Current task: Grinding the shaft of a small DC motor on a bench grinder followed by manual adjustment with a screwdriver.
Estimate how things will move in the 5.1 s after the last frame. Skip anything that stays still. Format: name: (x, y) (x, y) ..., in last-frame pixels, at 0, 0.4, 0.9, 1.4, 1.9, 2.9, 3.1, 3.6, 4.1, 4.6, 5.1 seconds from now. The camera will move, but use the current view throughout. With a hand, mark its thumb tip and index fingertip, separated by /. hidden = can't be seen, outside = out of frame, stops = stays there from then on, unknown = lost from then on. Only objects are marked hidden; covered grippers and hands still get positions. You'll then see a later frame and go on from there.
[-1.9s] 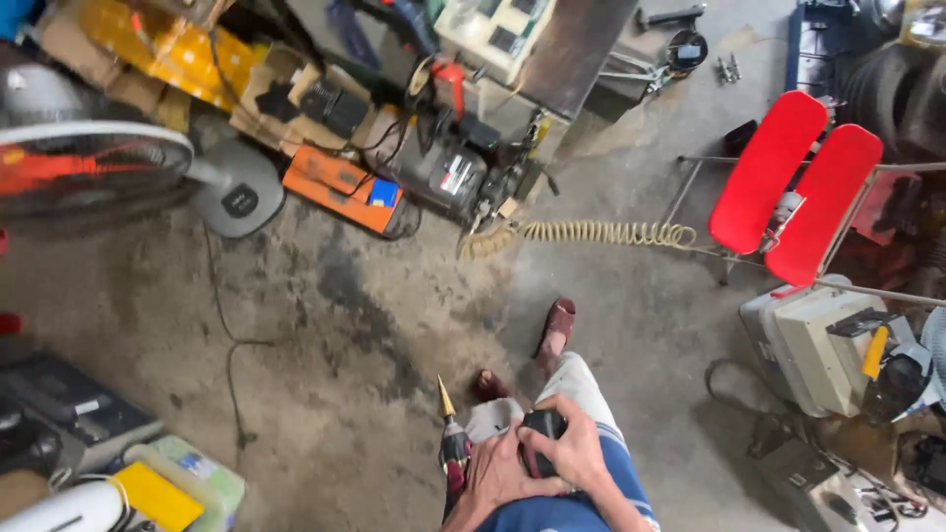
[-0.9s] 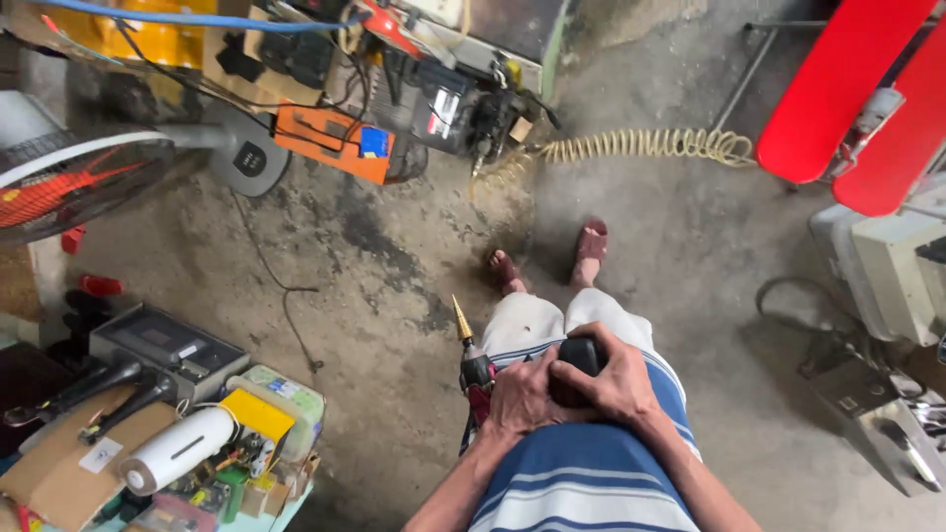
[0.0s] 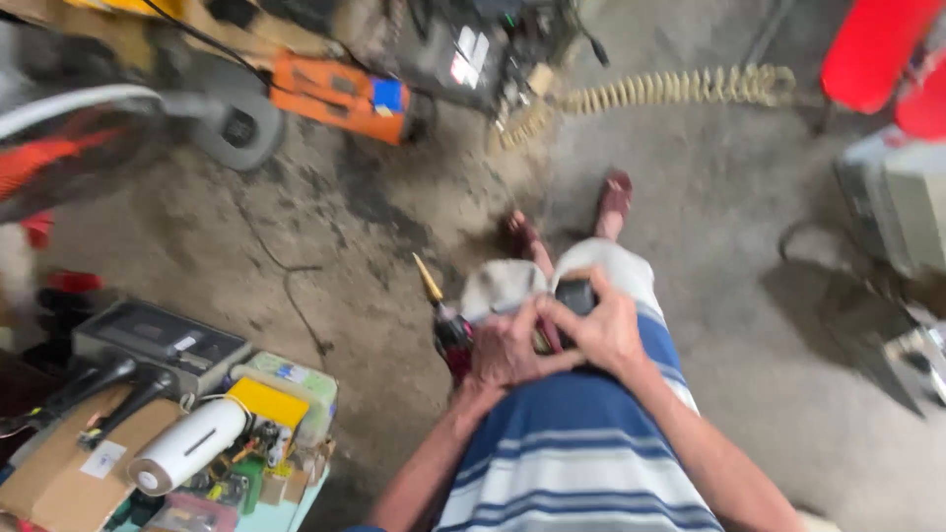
pink and gold cordless drill: (454, 337) (461, 336) (593, 225) (418, 241) (251, 14) outside stops
black drill battery pack: (571, 307) (783, 273) (692, 301) (705, 252) (450, 288) (440, 141) (442, 140) (384, 105) (382, 70) (386, 63) (387, 42)
black charger cable with barrel plug: hidden hidden hidden hidden hidden hidden hidden hidden (443, 87) (457, 89) (411, 82)
left hand: (584, 363)/(546, 304) (547, 341)/(508, 310) (667, 293)/(648, 238) (470, 280)/(462, 237) (320, 43)/outside (289, 2)/outside (407, 144)/(403, 112) (375, 119)/(387, 90) (388, 78)/(387, 73) (383, 77)/(404, 79) (381, 39)/(376, 42)
right hand: (539, 309)/(566, 284) (777, 245)/(805, 227) (699, 274)/(708, 255) (705, 226)/(712, 212) (440, 284)/(461, 261) (461, 127)/(463, 128) (463, 131)/(462, 115) (449, 64)/(455, 49) (443, 77)/(464, 66) (457, 93)/(458, 89) (414, 91)/(415, 92)

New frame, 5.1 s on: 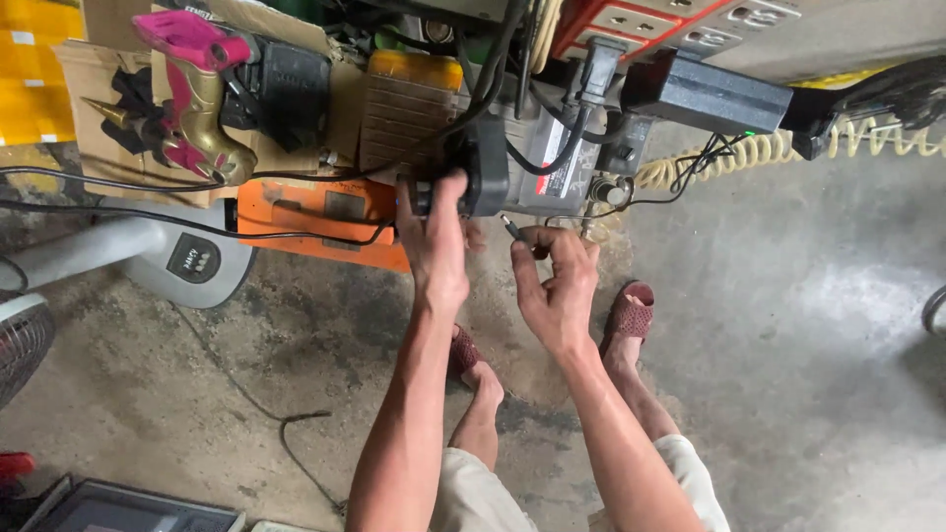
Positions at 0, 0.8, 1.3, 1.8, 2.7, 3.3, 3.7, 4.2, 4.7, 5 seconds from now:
black drill battery pack: (470, 170) (447, 248) (438, 250) (472, 250) (468, 116) hidden hidden hidden hidden hidden
black charger cable with barrel plug: (513, 229) (499, 274) (491, 280) (520, 282) hidden hidden hidden hidden hidden hidden
left hand: (464, 172)/(442, 168) (424, 255)/(425, 262) (418, 260)/(419, 263) (462, 262)/(454, 261) (502, 137)/(434, 81) (724, 394)/(781, 391) outside outside outside outside
right hand: (520, 245)/(524, 246) (512, 287)/(516, 284) (502, 291)/(508, 289) (527, 290)/(530, 292) (537, 309)/(539, 289) (777, 336)/(799, 310) outside outside outside outside

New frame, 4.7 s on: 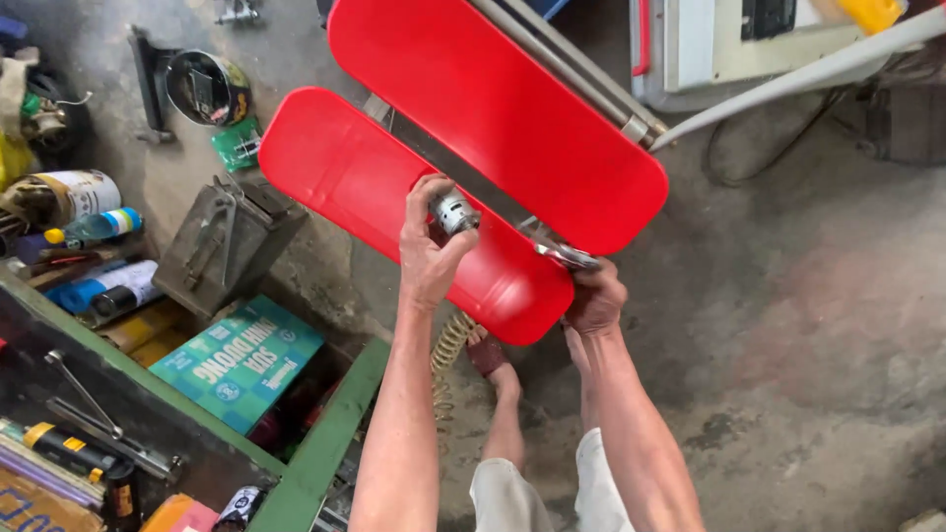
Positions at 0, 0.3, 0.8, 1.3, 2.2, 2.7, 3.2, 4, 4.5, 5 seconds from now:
small silver DC motor: (454, 211) (448, 223) (349, 402) (309, 465) (314, 522) (297, 527) outside outside outside outside
air blow gun with coiled hose: (569, 257) (636, 405) outside outside hidden hidden hidden hidden hidden hidden
left hand: (473, 233)/(449, 186) (452, 217)/(439, 194) (322, 380)/(323, 346) (277, 438)/(290, 397) (276, 497)/(293, 428) outside/(310, 480) outside outside outside outside
right hand: (572, 280)/(568, 259) (625, 382)/(637, 353) outside outside outside outside outside outside outside outside

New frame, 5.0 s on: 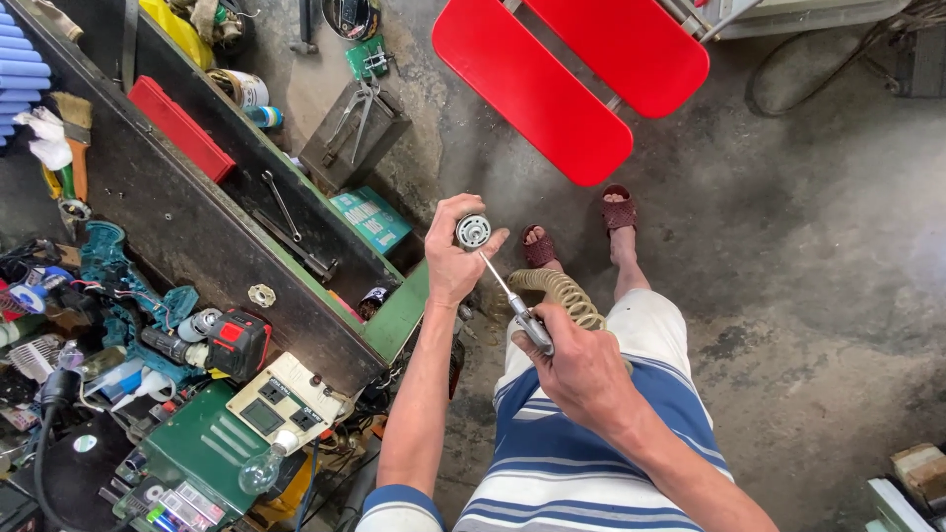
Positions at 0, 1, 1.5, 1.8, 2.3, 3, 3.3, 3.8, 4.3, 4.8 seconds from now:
small silver DC motor: (473, 232) (444, 261) (442, 260) (442, 262) (443, 256) (449, 248) (444, 242) (437, 247) (445, 256) (444, 261)
air blow gun with coiled hose: (529, 324) (541, 358) (525, 363) (530, 358) (535, 359) (517, 342) (514, 351) (521, 348) (518, 348) (513, 352)
left hand: (508, 230)/(481, 208) (479, 249)/(451, 241) (475, 250)/(447, 239) (478, 254)/(450, 242) (429, 255)/(428, 232) (415, 239)/(429, 227) (413, 233)/(439, 224) (406, 228)/(415, 221) (417, 232)/(421, 233) (418, 235)/(428, 233)
right hand: (516, 337)/(535, 320) (534, 379)/(537, 342) (519, 380)/(525, 351) (520, 376)/(527, 351) (525, 375)/(527, 342) (505, 359)/(518, 336) (507, 368)/(515, 330) (512, 364)/(518, 338) (507, 358)/(512, 338) (504, 362)/(512, 343)

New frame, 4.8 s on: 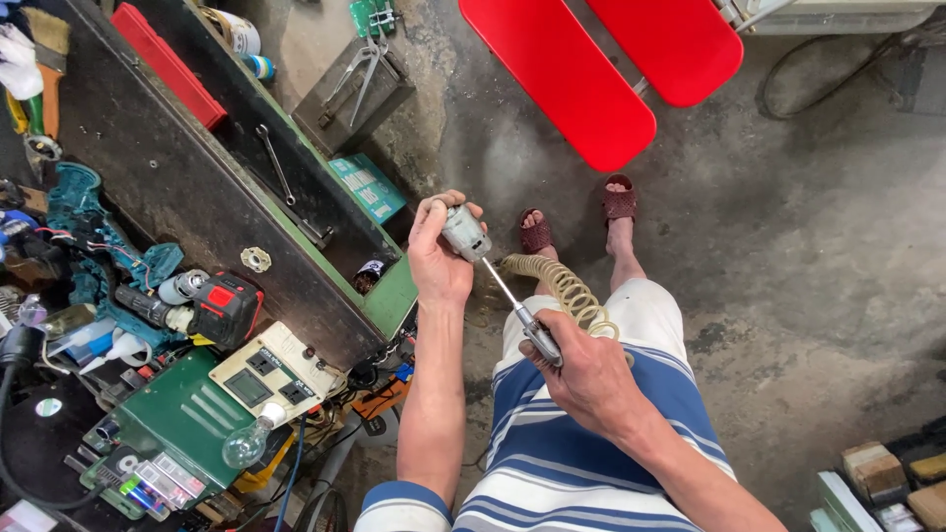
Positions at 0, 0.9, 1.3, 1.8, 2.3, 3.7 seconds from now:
small silver DC motor: (464, 232) (470, 222) (474, 222) (463, 231) (461, 237) (445, 238)
air blow gun with coiled hose: (535, 332) (520, 325) (525, 321) (516, 333) stops
left hand: (439, 202)/(449, 201) (446, 204)/(444, 192) (457, 205)/(447, 197) (430, 211)/(457, 213) (437, 223)/(454, 219) (470, 236)/(437, 222)
right hand: (525, 342)/(534, 323) (512, 337)/(525, 315) (510, 333)/(529, 314) (508, 346)/(519, 322) (502, 345)/(518, 325) (497, 352)/(507, 328)

